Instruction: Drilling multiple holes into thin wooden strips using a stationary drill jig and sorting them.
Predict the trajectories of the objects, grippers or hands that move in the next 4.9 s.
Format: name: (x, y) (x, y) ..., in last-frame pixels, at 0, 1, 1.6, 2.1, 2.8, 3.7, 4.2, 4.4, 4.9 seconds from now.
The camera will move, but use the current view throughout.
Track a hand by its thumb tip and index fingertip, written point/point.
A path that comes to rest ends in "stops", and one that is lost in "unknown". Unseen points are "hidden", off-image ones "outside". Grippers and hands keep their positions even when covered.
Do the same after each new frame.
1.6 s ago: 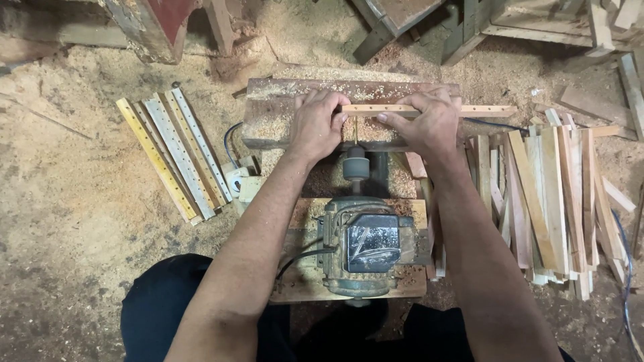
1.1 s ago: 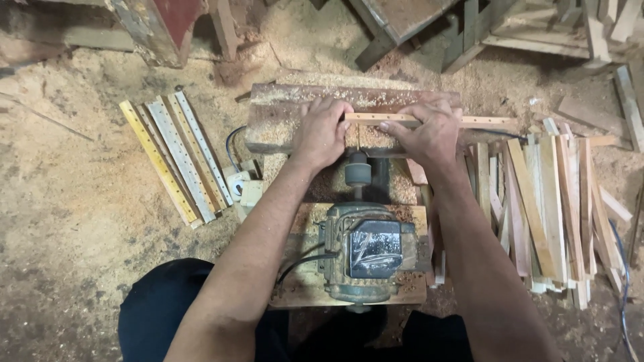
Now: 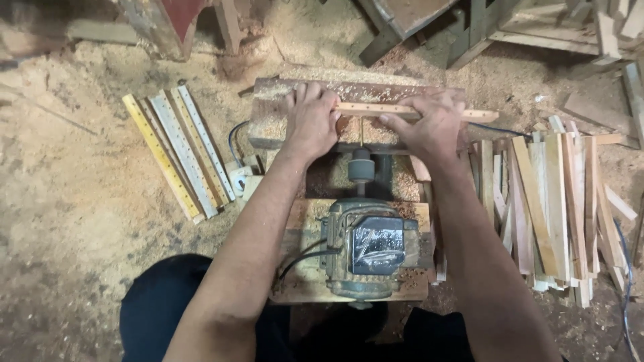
pinkish-tan wooden strip: (411, 111) (396, 110) (393, 116) (381, 114) (376, 112) (361, 113) (347, 110) (347, 113) (335, 108)
left hand: (340, 115)/(335, 110) (339, 114)/(337, 111) (347, 122)/(344, 118) (347, 122)/(343, 113) (348, 118)/(342, 114) (345, 120)/(343, 113) (351, 121)/(347, 114) (350, 123)/(347, 117) (353, 118)/(347, 110)

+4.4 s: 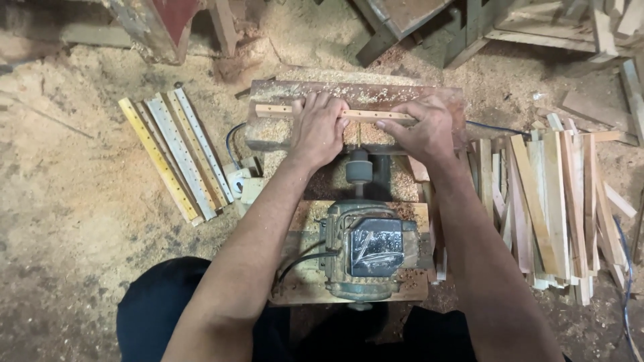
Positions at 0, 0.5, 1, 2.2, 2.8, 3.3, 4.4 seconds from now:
pinkish-tan wooden strip: (343, 114) (331, 109) (327, 111) (313, 113) (299, 108) (294, 109) (283, 111)
right hand: (382, 126)/(391, 110) (378, 123)/(386, 113) (378, 121)/(386, 115) (377, 125)/(382, 114) (374, 121)/(378, 113) (374, 120)/(376, 109) (370, 124)/(371, 115)

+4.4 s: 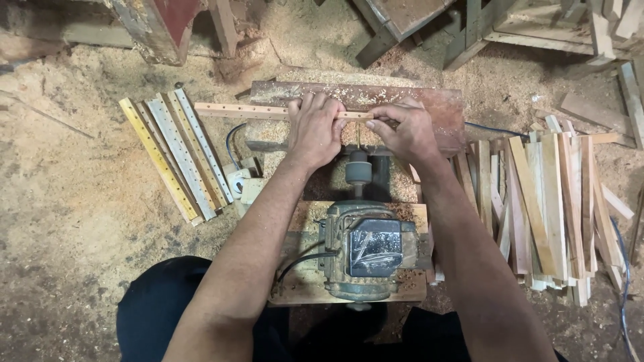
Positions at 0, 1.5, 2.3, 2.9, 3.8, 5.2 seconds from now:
pinkish-tan wooden strip: (283, 113) (173, 154) stops
pale white wooden strip: hidden hidden hidden hidden (532, 156) (430, 121)
left hand: (345, 124)/(340, 120) (144, 166)/(151, 166) (385, 148)/(383, 125) (522, 248)/(504, 238) (460, 195)/(456, 175) (347, 126)/(352, 111)
right hand: (370, 126)/(371, 118) (162, 193)/(162, 182) (388, 167)/(389, 130) (482, 233)/(490, 228) (521, 159)/(512, 170) (378, 128)/(390, 109)

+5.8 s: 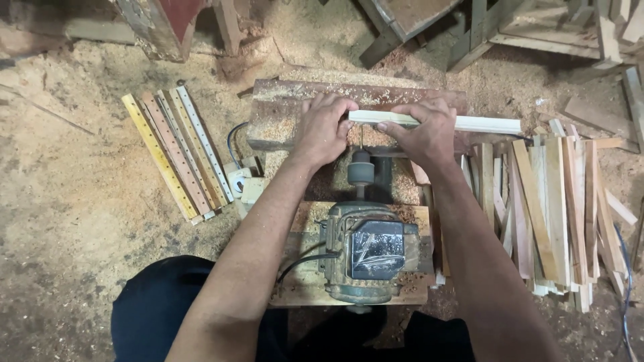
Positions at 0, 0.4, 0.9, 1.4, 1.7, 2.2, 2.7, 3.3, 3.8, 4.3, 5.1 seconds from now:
pale white wooden strip: (435, 121) (423, 119) (422, 121) (407, 116) (406, 119) (395, 113) (392, 116) (378, 113) (379, 115) (371, 112) (362, 116)
left hand: (352, 125)/(356, 112) (350, 121)/(348, 107) (349, 124)/(347, 116) (350, 121)/(346, 109) (348, 122)/(344, 112) (339, 116)/(339, 108) (350, 121)/(347, 112) (348, 122)/(347, 106) (350, 121)/(347, 110) (341, 118)/(339, 109) (347, 125)/(344, 116)

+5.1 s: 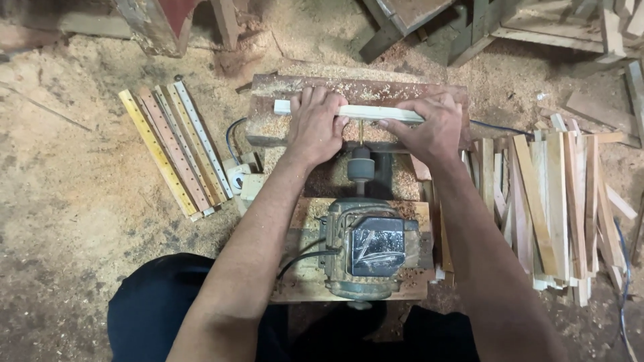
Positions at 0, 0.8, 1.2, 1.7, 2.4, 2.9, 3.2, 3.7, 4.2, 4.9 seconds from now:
pale white wooden strip: (361, 112) (347, 109) (340, 103) (330, 106) (316, 105) (315, 108) (302, 102) (301, 104) (292, 102) (287, 107)
right hand: (382, 124)/(398, 107) (384, 123)/(394, 106) (385, 119)/(396, 97) (382, 120)/(390, 102) (377, 120)/(386, 103) (380, 124)/(386, 108) (379, 117)/(386, 100) (380, 120)/(386, 104) (379, 117)/(381, 99) (375, 124)/(376, 108)

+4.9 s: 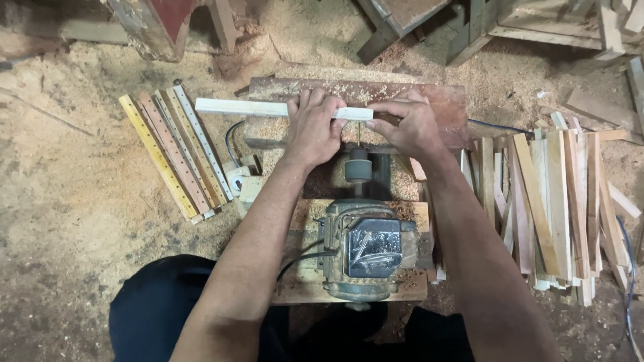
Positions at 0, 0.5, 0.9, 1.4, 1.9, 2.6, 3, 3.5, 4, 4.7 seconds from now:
pale white wooden strip: (285, 110) (350, 98) (412, 111) (431, 113) (430, 116) (420, 115) (420, 119) (406, 114) (404, 117) (392, 115)
left hand: (346, 122)/(343, 113) (297, 107)/(292, 96) (337, 115)/(338, 105) (349, 118)/(351, 106) (349, 122)/(349, 113) (347, 119)/(341, 114) (345, 119)/(341, 119) (343, 119)/(339, 112) (340, 121)/(336, 117) (346, 121)/(341, 116)
right hand: (372, 126)/(373, 109) (433, 111)/(435, 98) (394, 119)/(397, 105) (382, 123)/(395, 110) (379, 125)/(394, 111) (367, 124)/(381, 111) (367, 125)/(381, 116) (382, 120)/(398, 108) (382, 123)/(397, 112) (369, 122)/(383, 113)

